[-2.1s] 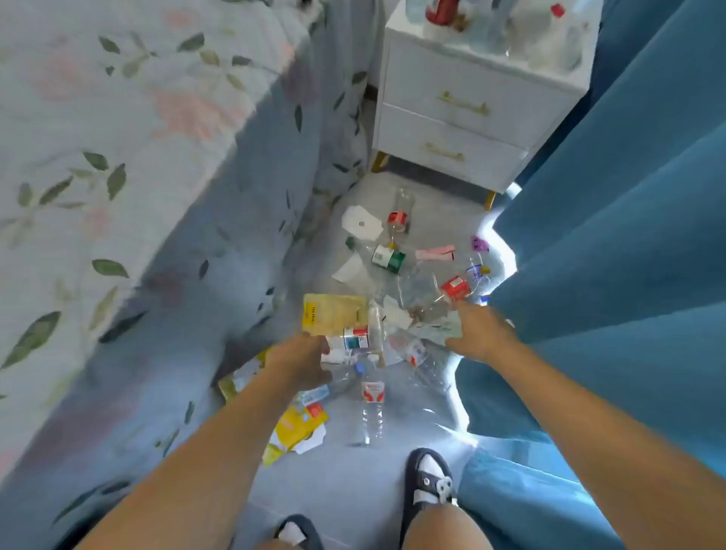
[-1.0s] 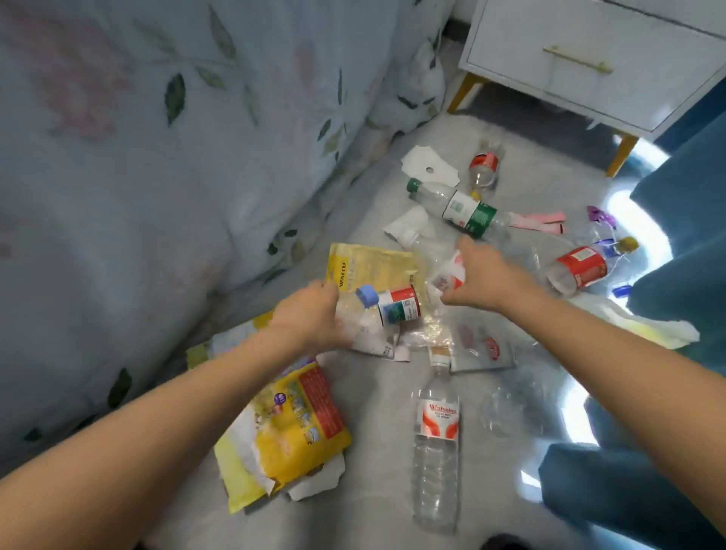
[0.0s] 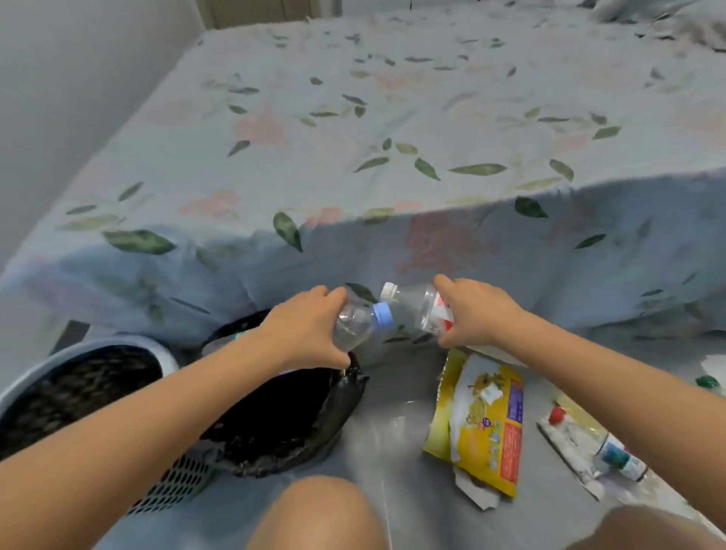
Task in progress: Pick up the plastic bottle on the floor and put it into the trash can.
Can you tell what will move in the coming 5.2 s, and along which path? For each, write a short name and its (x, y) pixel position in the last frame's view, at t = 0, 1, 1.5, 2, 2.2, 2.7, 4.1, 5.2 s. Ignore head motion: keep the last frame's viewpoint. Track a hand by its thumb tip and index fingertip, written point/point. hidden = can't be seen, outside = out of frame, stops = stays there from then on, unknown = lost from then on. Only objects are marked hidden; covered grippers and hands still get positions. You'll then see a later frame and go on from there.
clear bottle with light blue cap and colorful label: (306, 332) (70, 442) (104, 480) stops
clear bottle with white cap and red-white label: (448, 316) (60, 376) (111, 440) hidden hidden hidden hidden hidden
small red-capped bottle with red and teal label: (601, 446) (601, 446) (601, 446) (601, 446) (601, 446) (587, 446) (290, 318) (67, 465)
green-capped bottle with green and white label: (712, 387) (712, 387) (712, 387) (712, 387) (712, 387) outside (432, 274) (143, 432)
left hand: (345, 358)/(341, 315) (59, 480)/(90, 437) (172, 373)/(171, 343) (498, 331)/(512, 284) (581, 378)/(589, 338) (608, 467)/(624, 440) (297, 344)/(300, 299) (73, 360)/(50, 335)
right hand: (441, 337)/(446, 300) (30, 397)/(64, 332) (206, 343)/(203, 310) (586, 367)/(594, 316) (671, 420)/(692, 377) outside (407, 287)/(417, 242) (107, 344)/(122, 322)

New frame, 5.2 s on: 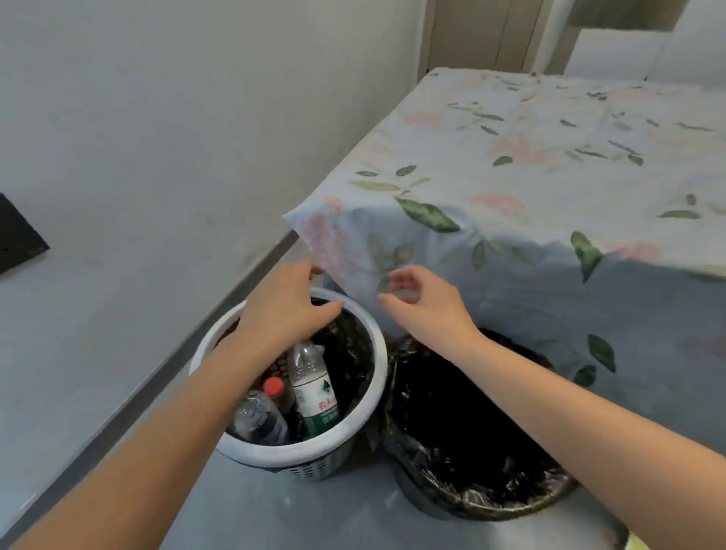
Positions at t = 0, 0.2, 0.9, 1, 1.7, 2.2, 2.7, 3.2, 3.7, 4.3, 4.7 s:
clear Watsons bottle with white cap and red-white label: outside outside outside outside outside outside (463, 332) (233, 326) (260, 379) stops
large yellow-capped bottle with red label: outside outside outside outside outside outside (654, 296) (356, 316) (318, 366) stops
left hand: (343, 299)/(324, 269) (541, 327)/(520, 279) outside outside outside outside (515, 353)/(531, 282) (260, 328)/(228, 281) (332, 306)/(323, 297) outside outside
right hand: (378, 297)/(387, 281) (590, 344)/(583, 330) outside outside outside outside (666, 344)/(663, 276) (375, 320)/(342, 283) (443, 310)/(438, 301) outside outside

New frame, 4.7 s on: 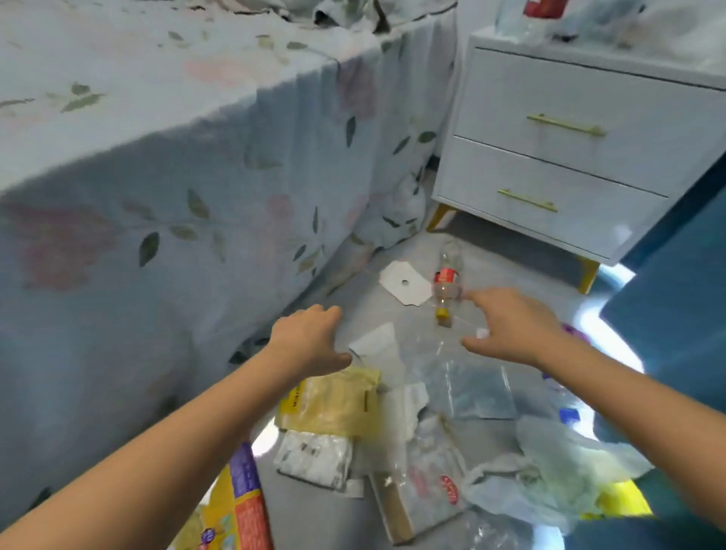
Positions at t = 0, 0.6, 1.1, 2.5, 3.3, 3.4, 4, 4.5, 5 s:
slim yellow-capped bottle with red label: (447, 281) (447, 281) (456, 273) outside hidden hidden hidden hidden hidden
clear bottle with dark blue cap and blue label: (559, 391) (559, 391) (552, 363) (83, 422) hidden hidden hidden hidden hidden
left hand: (354, 353)/(338, 316) (467, 310)/(446, 277) (457, 296)/(465, 274) outside unknown
right hand: (459, 337)/(457, 291) (549, 370)/(595, 352) (534, 365)/(562, 349) (64, 455)/(64, 360) unknown

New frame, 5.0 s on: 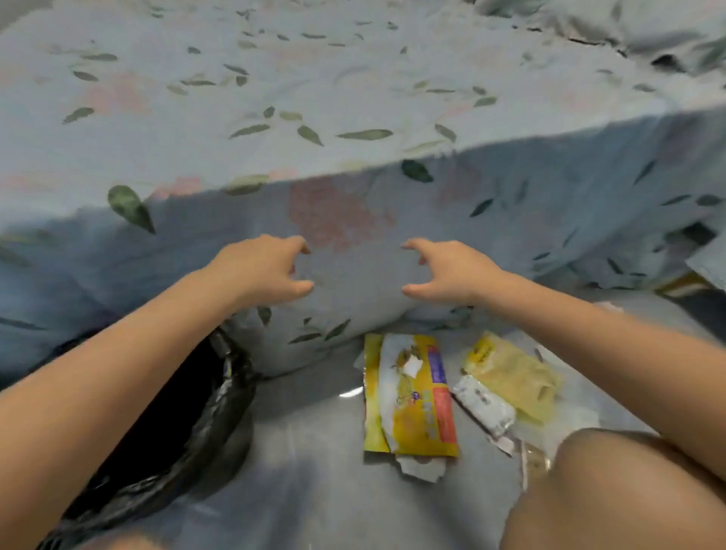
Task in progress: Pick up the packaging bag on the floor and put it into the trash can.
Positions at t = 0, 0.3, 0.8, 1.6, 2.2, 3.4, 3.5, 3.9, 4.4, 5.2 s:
bright yellow WAITU packaging bag: outside outside outside outside outside (606, 450) (587, 441) (563, 409) (432, 276) (111, 400)
crumpled white and green plastic bag: outside outside outside outside outside (615, 539) (593, 522) (574, 478) (443, 340) (190, 400)
clear plastic zip bag: (658, 451) (658, 451) (658, 451) (658, 451) (658, 451) (658, 451) (658, 451) (649, 453) (530, 279) (174, 381)
left hand: (318, 277)/(313, 243) (486, 351)/(487, 322) (589, 471)/(583, 443) (643, 521)/(644, 504) (678, 503)/(665, 481) (619, 449)/(614, 448) (596, 439)/(593, 440) (566, 402)/(566, 402) (430, 272)/(427, 278) (98, 395)/(91, 386)
right hand: (400, 287)/(402, 241) (596, 390)/(608, 352) outside outside outside (681, 428)/(657, 421) (649, 439)/(682, 417) (633, 435)/(650, 439) (533, 272)/(529, 260) (152, 379)/(187, 353)

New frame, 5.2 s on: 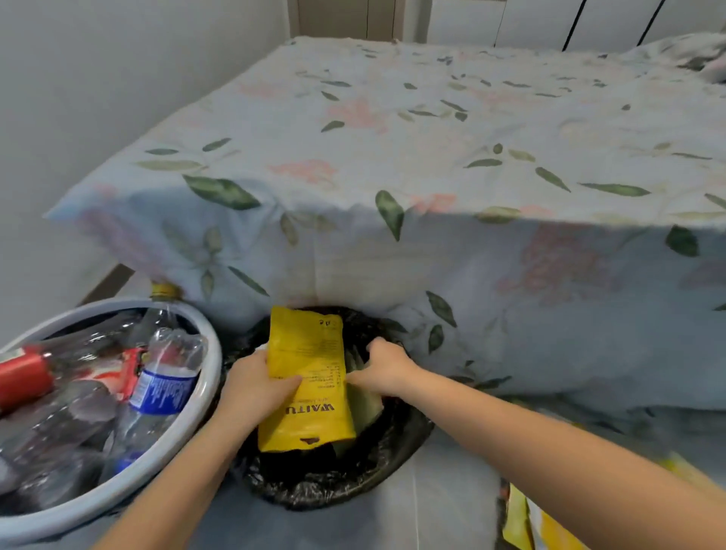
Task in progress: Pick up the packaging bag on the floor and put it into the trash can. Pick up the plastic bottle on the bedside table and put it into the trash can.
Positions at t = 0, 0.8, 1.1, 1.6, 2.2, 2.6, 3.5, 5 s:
bright yellow WAITU packaging bag: (305, 380) (329, 410) stops
crumpled white and green plastic bag: (358, 406) hidden hidden hidden hidden hidden (278, 411) (278, 411)
pale blue clear bottle: hidden hidden hidden hidden hidden hidden outside (14, 282)
left hand: (300, 371)/(295, 361) (465, 289)/(470, 263) outside unknown
right hand: (343, 373)/(367, 358) (493, 312)/(480, 308) outside unknown

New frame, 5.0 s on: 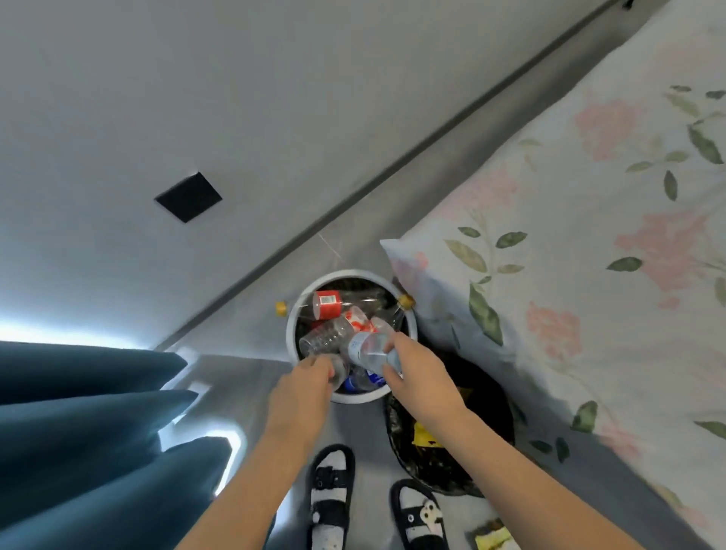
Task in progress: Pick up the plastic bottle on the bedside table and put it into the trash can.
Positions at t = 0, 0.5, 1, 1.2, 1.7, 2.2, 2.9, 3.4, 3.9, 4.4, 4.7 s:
red-capped water bottle with red label: (330, 370) (331, 365) (329, 374) (331, 375) hidden hidden hidden hidden hidden hidden outside
pale blue clear bottle: (373, 350) (355, 341) (350, 345) (345, 349) stops
left hand: (326, 373)/(332, 367) (353, 385)/(355, 361) (343, 399)/(345, 387) (348, 394)/(340, 364) (515, 385)/(500, 344) outside unknown
right hand: (386, 361)/(385, 346) (365, 345)/(363, 333) (350, 344)/(362, 329) (399, 361)/(401, 348) (618, 461)/(620, 438) outside unknown

